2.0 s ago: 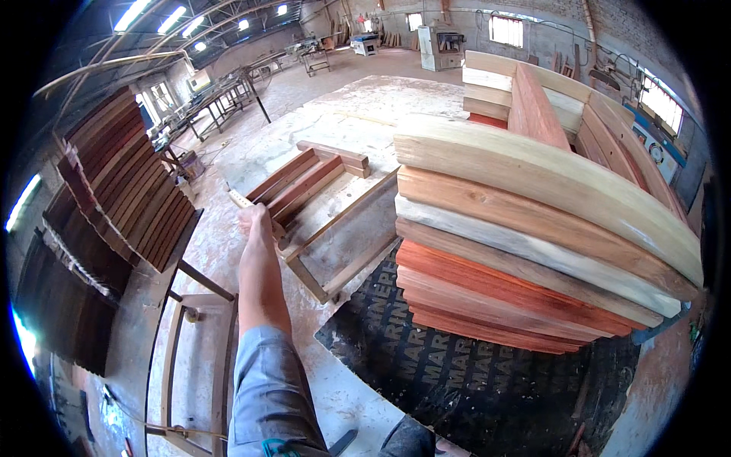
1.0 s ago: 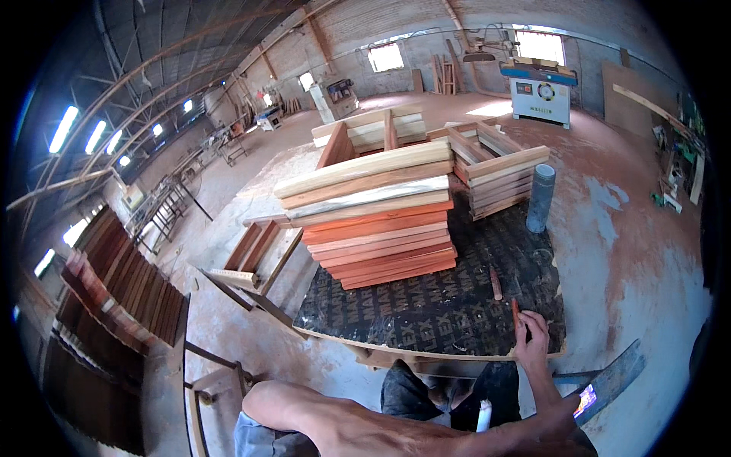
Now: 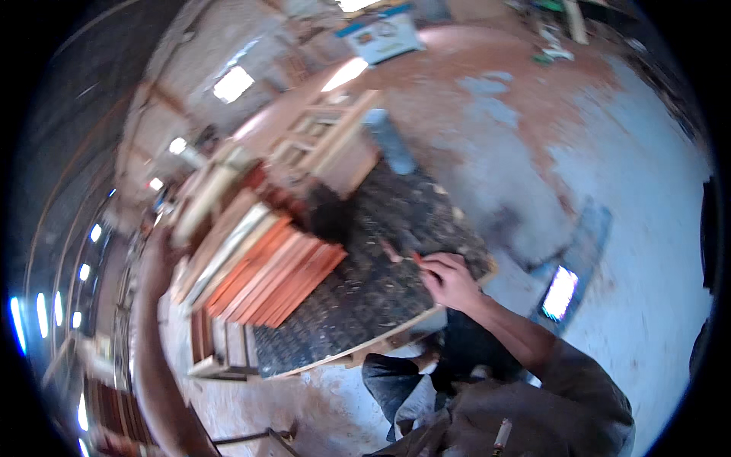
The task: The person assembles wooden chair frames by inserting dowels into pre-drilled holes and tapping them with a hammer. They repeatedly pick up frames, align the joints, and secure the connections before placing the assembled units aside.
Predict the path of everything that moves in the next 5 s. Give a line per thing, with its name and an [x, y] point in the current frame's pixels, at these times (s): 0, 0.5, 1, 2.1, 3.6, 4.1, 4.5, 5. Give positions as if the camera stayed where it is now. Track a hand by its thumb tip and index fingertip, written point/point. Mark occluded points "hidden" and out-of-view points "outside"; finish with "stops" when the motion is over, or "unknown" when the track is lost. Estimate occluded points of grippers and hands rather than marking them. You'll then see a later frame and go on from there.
wooden chair frame with pale curved rail and two reddish slats: [208, 197] hidden hidden [289, 308] stops
narrow chisel with brown wooden handle: [387, 248] [387, 248] [387, 248] [389, 263] [379, 314] [385, 315] [382, 311] [376, 311]
right hand: [420, 278]/[417, 269] [408, 279]/[410, 269] [405, 286]/[405, 272] [404, 276]/[407, 264] [398, 335]/[382, 315] [408, 340]/[394, 318] [409, 335]/[393, 315] [403, 335]/[386, 313]

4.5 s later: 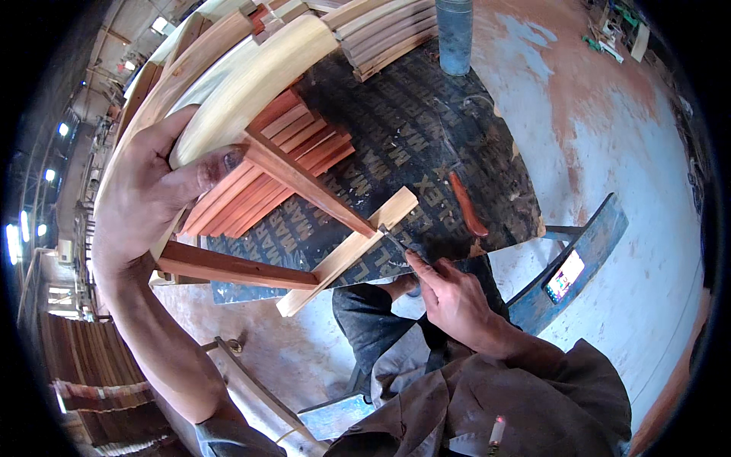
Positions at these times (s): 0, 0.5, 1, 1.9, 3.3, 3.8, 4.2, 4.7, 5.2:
wooden chair frame with pale curved rail and two reddish slats: [274, 217] [273, 221] [249, 237] [238, 257] [235, 260] [237, 270] [229, 280] [257, 242] [250, 236]
narrow chisel with brown wooden handle: [403, 248] [389, 242] [369, 284] [347, 275] [352, 280] [336, 272] [336, 279] [364, 294] [363, 261]
left hand: [226, 171]/[222, 129] [225, 165]/[219, 125] [230, 166]/[222, 106] [249, 191]/[224, 128] [256, 190]/[213, 158] [246, 221]/[231, 151] [244, 245]/[228, 163] [235, 127]/[210, 102] [198, 192]/[194, 131]
right hand: [424, 283]/[411, 253] [416, 281]/[401, 248] [426, 296]/[406, 269] [412, 288]/[392, 257] [416, 298]/[394, 266] [404, 286]/[385, 254] [403, 285]/[386, 253] [432, 279]/[412, 255] [433, 264]/[404, 235]

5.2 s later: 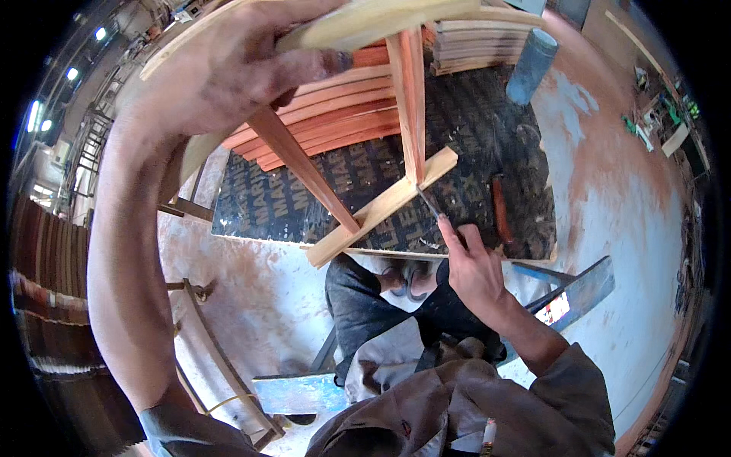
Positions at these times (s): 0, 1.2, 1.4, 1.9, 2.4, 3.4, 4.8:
wooden chair frame with pale curved rail and two reddish slats: [354, 139] [363, 131] [351, 133] [357, 131] [368, 133] [358, 139] [335, 159]
narrow chisel with brown wooden handle: [435, 213] [380, 239] [376, 236] [393, 223] [382, 240] [378, 239] [364, 253]
left hand: [342, 68]/[343, 25] [365, 52]/[326, 5] [335, 52]/[319, 10] [370, 83]/[352, 2] [409, 72]/[368, 8] [368, 49]/[370, 17] [391, 56]/[355, 26]
right hand: [457, 256]/[445, 218] [390, 284]/[385, 240] [396, 273]/[383, 237] [424, 233]/[403, 222] [399, 280]/[390, 244] [393, 272]/[383, 241] [385, 291]/[374, 253]

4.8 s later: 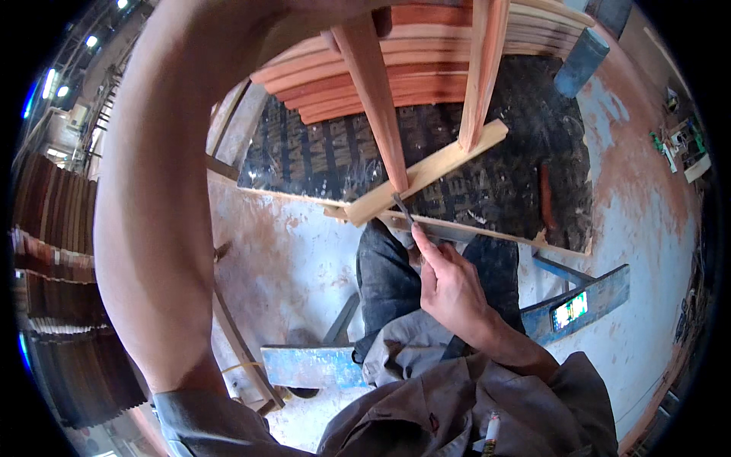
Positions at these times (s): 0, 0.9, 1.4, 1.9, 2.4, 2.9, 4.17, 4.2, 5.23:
wooden chair frame with pale curved rail and two reddish slats: [425, 97] [424, 93] [434, 88] [454, 81] [476, 89] [491, 88] [479, 75] [480, 74] [496, 67]
narrow chisel with brown wooden handle: [410, 219] [402, 212] [431, 247] [522, 126] stops
knife with curved red handle: [546, 194] [546, 194] [546, 194] [546, 194] [557, 203] [527, 185] [506, 188] [505, 188] [489, 162]
left hand: [527, 3]/outside outside outside [441, 12]/outside [431, 25]/outside [497, 13]/outside [493, 15]/outside [495, 14]/outside [574, 40]/outside
right hand: [424, 263]/[419, 220] [427, 259]/[415, 217] [447, 271]/[446, 234] [515, 134]/[523, 116] [539, 223]/[551, 204] [505, 217]/[510, 183] [488, 234]/[491, 192] [489, 230]/[491, 188] [486, 208]/[483, 172]

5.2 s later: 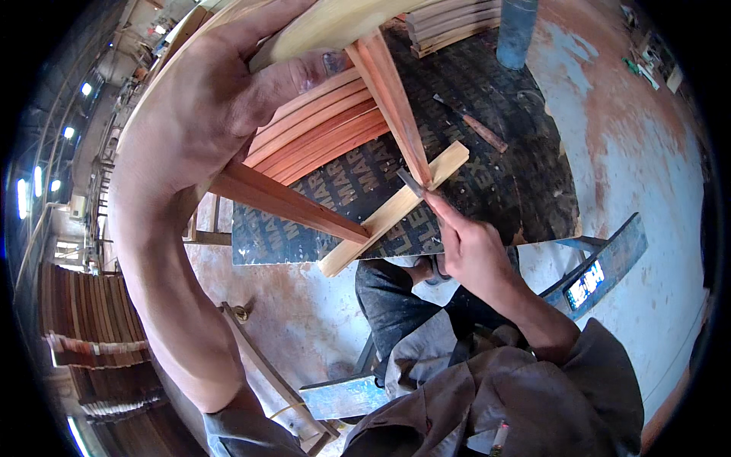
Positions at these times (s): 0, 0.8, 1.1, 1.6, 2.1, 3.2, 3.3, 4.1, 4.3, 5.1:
wooden chair frame with pale curved rail and two reddish slats: [340, 154] [336, 176] [333, 181] [344, 180] [320, 194] [308, 204] [311, 195] [363, 142] stops
knife with curved red handle: [427, 197] [381, 242] [377, 240] [386, 244] [374, 272] [382, 278] [395, 281] [457, 198] [458, 203] [427, 196]
left hand: [411, 66]/[369, 3] [401, 85]/outside [368, 86]/outside [417, 67]/outside [379, 124]/outside [312, 117]/outside [389, 128]/outside [313, 71]/[293, 6] [319, 68]/[295, 16] [327, 72]/[309, 15]
right hand: [449, 231]/[437, 196] [400, 278]/[386, 236] [395, 279]/[387, 233] [398, 278]/[391, 238] [401, 306]/[381, 268] [409, 314]/[391, 275] [428, 312]/[414, 274] [465, 223]/[456, 188] [468, 228]/[460, 192] [440, 236]/[433, 191]

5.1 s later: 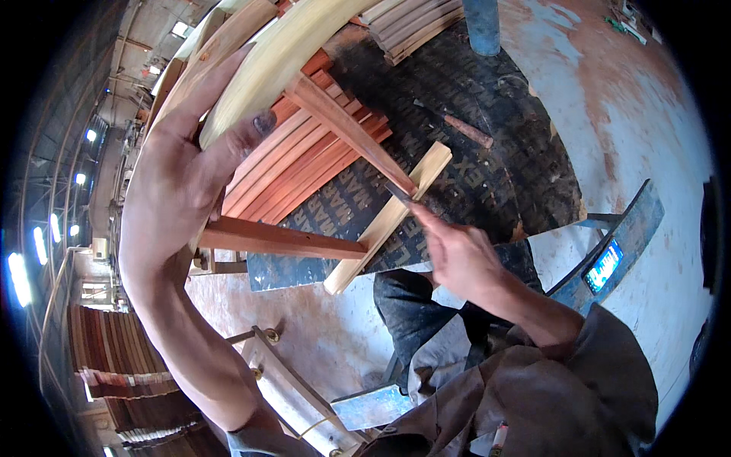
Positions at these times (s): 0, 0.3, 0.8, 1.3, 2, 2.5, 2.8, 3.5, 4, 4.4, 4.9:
wooden chair frame with pale curved rail and two reddish slats: [314, 181] [305, 186] [298, 184] [433, 301] [462, 306] [405, 288] [300, 279] [286, 251] [286, 238] [292, 238] [315, 223]
narrow chisel with brown wooden handle: [459, 126] [459, 126] [459, 126] [459, 126] [459, 126] [459, 126] [459, 126] [459, 126] [445, 120] [471, 176] [460, 232]
knife with curved red handle: [415, 207] [423, 218] [512, 177] [505, 185] [492, 198] stops
left hand: [263, 127]/[248, 69] [264, 128]/[244, 63] [264, 118]/[240, 64] [468, 360]/[476, 223] [431, 285]/[420, 257] [264, 253]/[246, 224] [141, 315]/[75, 289] [209, 231]/[167, 197] [231, 137]/[222, 162] [272, 126]/[235, 136] [266, 149]/[230, 158]
right hand: [435, 243]/[420, 201] [448, 256]/[431, 214] [517, 218]/[519, 174] [555, 229]/[496, 207] [546, 329]/[532, 322] [530, 319]/[524, 299] [485, 252]/[463, 244] [523, 234]/[512, 217] [463, 136]/[463, 124] [496, 198]/[492, 186] [481, 260]/[468, 224]

